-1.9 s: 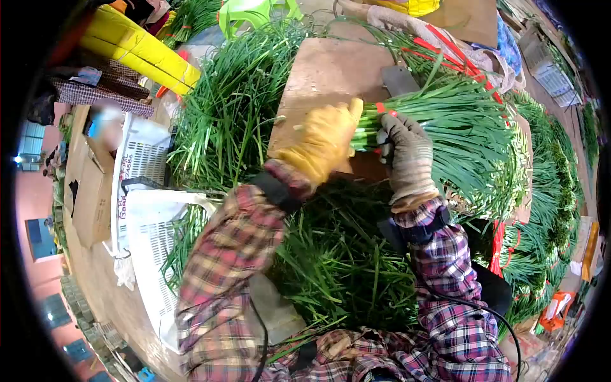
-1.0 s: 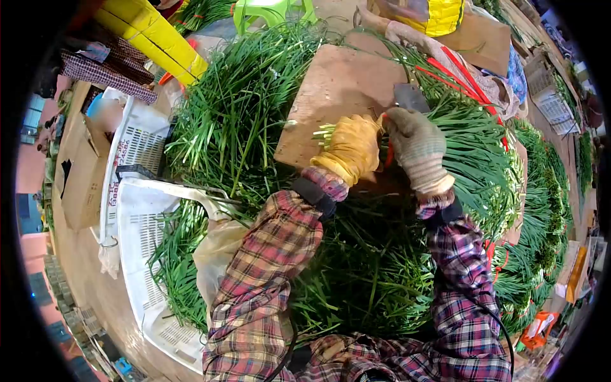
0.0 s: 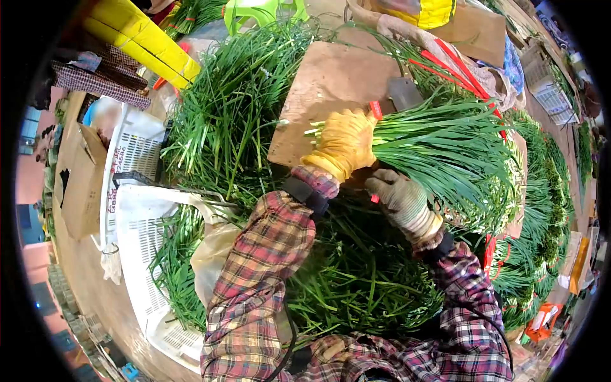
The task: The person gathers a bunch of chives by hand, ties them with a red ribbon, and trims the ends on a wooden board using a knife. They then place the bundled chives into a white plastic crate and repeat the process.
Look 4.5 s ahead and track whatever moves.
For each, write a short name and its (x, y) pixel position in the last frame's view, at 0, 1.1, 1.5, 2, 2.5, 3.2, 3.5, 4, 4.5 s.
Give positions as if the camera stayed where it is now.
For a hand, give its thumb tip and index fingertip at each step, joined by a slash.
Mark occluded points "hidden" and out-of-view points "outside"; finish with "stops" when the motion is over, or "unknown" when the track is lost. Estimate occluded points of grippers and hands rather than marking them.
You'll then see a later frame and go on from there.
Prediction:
bunch of green chives: (420, 141) (439, 138) (442, 112) (453, 112) (382, 19) (325, 375) (502, 142) (301, 134) (341, 140)
red ribbon tie: (376, 113) (379, 113) (379, 146) (382, 160) (397, 213) (419, 371) (472, 174) (343, 180) hidden
cleaver with wooden handle: (404, 94) (404, 94) (404, 94) (404, 94) (404, 94) (404, 94) (404, 94) (404, 94) (417, 122)
left hand: (372, 148)/(368, 117) (373, 139)/(374, 113) (380, 139)/(378, 119) (376, 152)/(374, 104) (375, 132)/(374, 115) (480, 156)/(498, 168) (207, 184)/(376, 220) (349, 202)/(355, 201) (368, 205)/(415, 150)
right hand: (383, 191)/(371, 177) (375, 135)/(376, 127) (384, 132)/(386, 123) (389, 140)/(388, 133) (371, 138)/(379, 125) (470, 352)/(465, 334) (544, 128)/(534, 104) (360, 160)/(361, 156) (450, 164)/(456, 152)

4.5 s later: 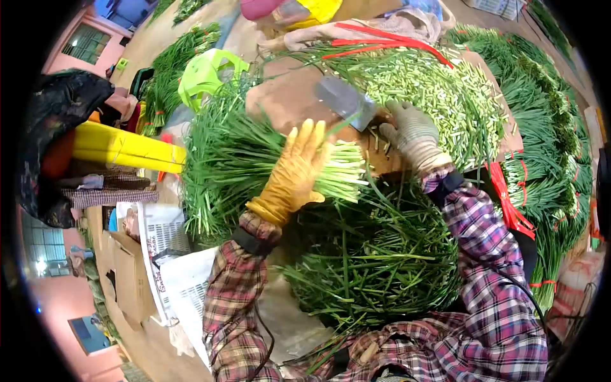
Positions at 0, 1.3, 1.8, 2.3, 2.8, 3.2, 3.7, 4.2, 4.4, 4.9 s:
bunch of green chives: (270, 160) (284, 171) (284, 186) (285, 185) (284, 184) (285, 180) (289, 171) (301, 167) (302, 165) (281, 192)
cleaver with wooden handle: (351, 105) (369, 115) (365, 150) (357, 163) (344, 141) (354, 120) (357, 136) (348, 129) (335, 120) (374, 146)
left hand: (327, 197)/(329, 134) (356, 167)/(331, 116) (356, 165)/(335, 132) (356, 162)/(334, 136) (343, 159)/(331, 137) (354, 165)/(335, 131) (341, 178)/(322, 120) (335, 166)/(325, 130) (336, 168)/(321, 130) (346, 174)/(324, 132)
right hand: (381, 124)/(384, 109) (418, 137)/(415, 128) (412, 194)/(415, 179) (396, 197)/(401, 189) (380, 175)/(383, 167) (382, 150)/(386, 144) (393, 172)/(400, 160) (377, 155)/(382, 147) (364, 146)/(365, 137) (395, 192)/(401, 183)

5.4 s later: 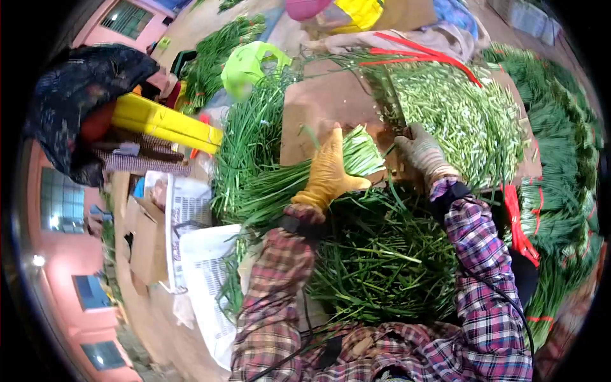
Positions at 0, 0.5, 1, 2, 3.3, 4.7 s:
bunch of green chives: (296, 181) (287, 191) (293, 191) (294, 190) (296, 195) (292, 204)
red ribbon tie: (335, 172) (335, 173) (336, 172) (337, 176) (339, 185) (327, 199)
cleaver with wooden handle: (391, 103) (419, 104) stops
left hand: (361, 179)/(332, 126) (351, 188)/(321, 149) (349, 187)/(323, 149) (349, 189)/(321, 151) (351, 194)/(323, 159) (353, 213)/(366, 200)
right hand: (400, 139)/(409, 133) (360, 154)/(361, 147) (407, 131)/(409, 123) (453, 236)/(452, 227) (381, 130)/(388, 129) (353, 200)/(332, 166)

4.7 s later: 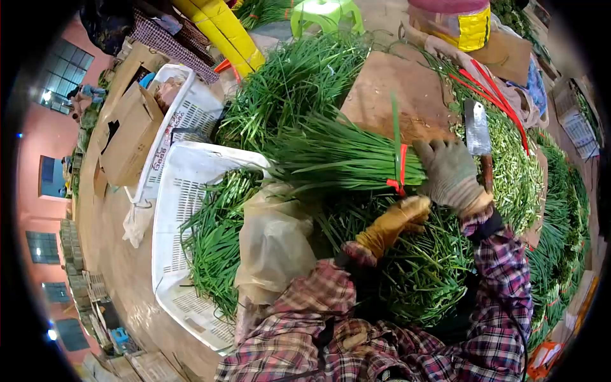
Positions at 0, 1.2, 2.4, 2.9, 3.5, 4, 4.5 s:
bunch of green chives: (358, 160) (408, 183) (429, 216) (438, 212) (422, 209) (420, 206) (422, 201)
red ribbon tie: (400, 174) (400, 277) (410, 290) (408, 294) (403, 290) (406, 285) (416, 285)
left hand: (421, 199)/(425, 192) (376, 267)/(401, 255) (413, 274)/(412, 250) (423, 281)/(418, 251) (416, 273)/(413, 248) (415, 268)/(410, 242) (416, 273)/(407, 240)
right hand: (423, 187)/(423, 146) (488, 252)/(483, 239) (567, 230)/(566, 202) (437, 280)/(452, 272) (439, 265)/(455, 249) (438, 269)/(450, 252) (479, 240)/(479, 225)

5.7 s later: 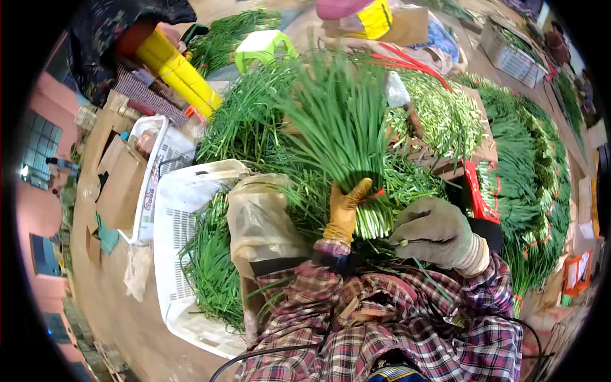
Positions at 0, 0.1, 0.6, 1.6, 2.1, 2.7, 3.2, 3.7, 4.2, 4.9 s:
bunch of green chives: (346, 143) (346, 139) (344, 115) (357, 142) (365, 140) (365, 141) (363, 140) (372, 147) (370, 145) (378, 146)
red ribbon tie: (376, 195) (377, 196) (380, 196) (385, 197) (390, 199) (387, 201) (388, 201) (390, 201) (391, 201) (395, 208)
left hand: (368, 179)/(359, 167) (370, 180)/(358, 167) (370, 183)/(348, 168) (373, 183)/(358, 166) (381, 182)/(366, 169) (377, 188)/(359, 171) (376, 185)/(363, 173) (372, 184)/(370, 178) (386, 188)/(370, 179) (391, 196)/(375, 175)
right hand: (401, 251)/(400, 236) (389, 242)/(386, 227) (270, 175)/(264, 166) (368, 158)/(367, 138) (368, 155)/(367, 134) (369, 162)/(368, 141) (365, 159)/(367, 143) (363, 186)/(357, 182) (373, 149)/(373, 150) (406, 121)/(401, 108)

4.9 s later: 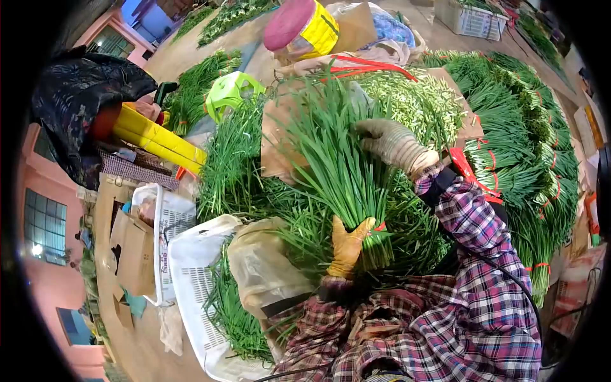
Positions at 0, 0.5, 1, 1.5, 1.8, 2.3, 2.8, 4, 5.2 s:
bunch of green chives: (346, 172) (352, 172) (333, 165) (312, 177) (326, 184) (318, 186) (318, 190) (330, 190) (334, 178)
red ribbon tie: (379, 227) (381, 231) (366, 237) (353, 259) (355, 263) (359, 263) (362, 268) (361, 267) (356, 266)
left hand: (371, 217)/(352, 200) (371, 221)/(353, 203) (356, 225)/(341, 206) (317, 206)/(310, 190) (314, 220)/(307, 206) (328, 210)/(320, 197) (328, 214)/(321, 201) (333, 213)/(324, 198) (328, 211)/(328, 201)
right hand: (364, 139)/(356, 127) (380, 118)/(376, 122) (346, 164)/(353, 145) (328, 178)/(331, 156) (350, 180)/(353, 159) (367, 140)/(371, 103) (326, 156)/(329, 127) (341, 182)/(325, 163) (345, 267)/(332, 246)

